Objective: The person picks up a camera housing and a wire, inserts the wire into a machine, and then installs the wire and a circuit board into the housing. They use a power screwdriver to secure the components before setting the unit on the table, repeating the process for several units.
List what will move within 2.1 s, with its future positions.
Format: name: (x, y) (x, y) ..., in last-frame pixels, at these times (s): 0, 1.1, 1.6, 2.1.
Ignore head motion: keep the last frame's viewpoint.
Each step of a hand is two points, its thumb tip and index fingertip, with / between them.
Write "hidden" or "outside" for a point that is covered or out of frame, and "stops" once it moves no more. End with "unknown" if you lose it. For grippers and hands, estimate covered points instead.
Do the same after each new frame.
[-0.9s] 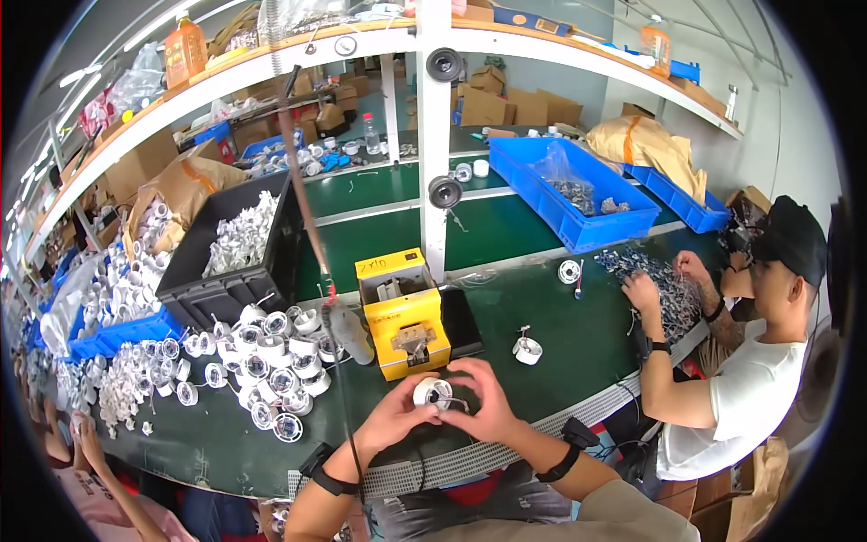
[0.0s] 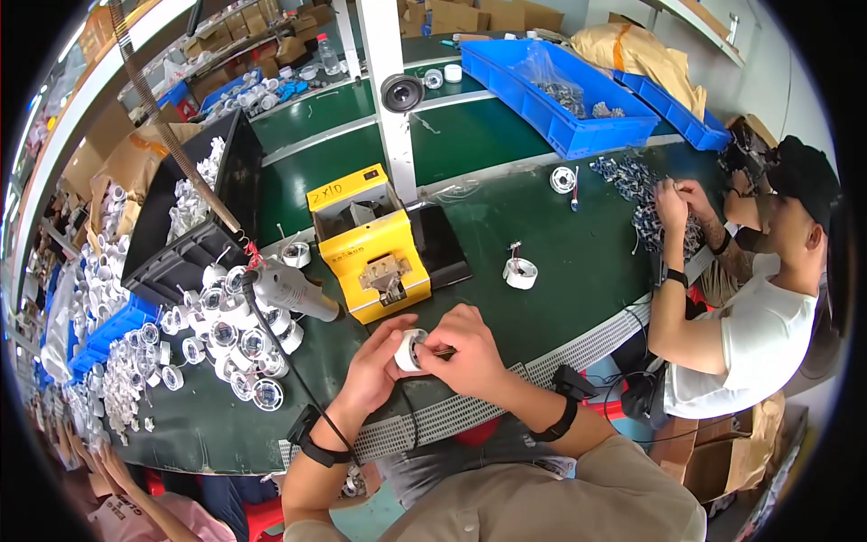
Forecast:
left hand: (397, 328)/(418, 319) (411, 341)/(433, 320) (409, 344)/(426, 317) (419, 346)/(424, 320)
right hand: (426, 347)/(438, 347) (439, 358)/(439, 346) (437, 356)/(441, 346) (422, 325)/(420, 303)

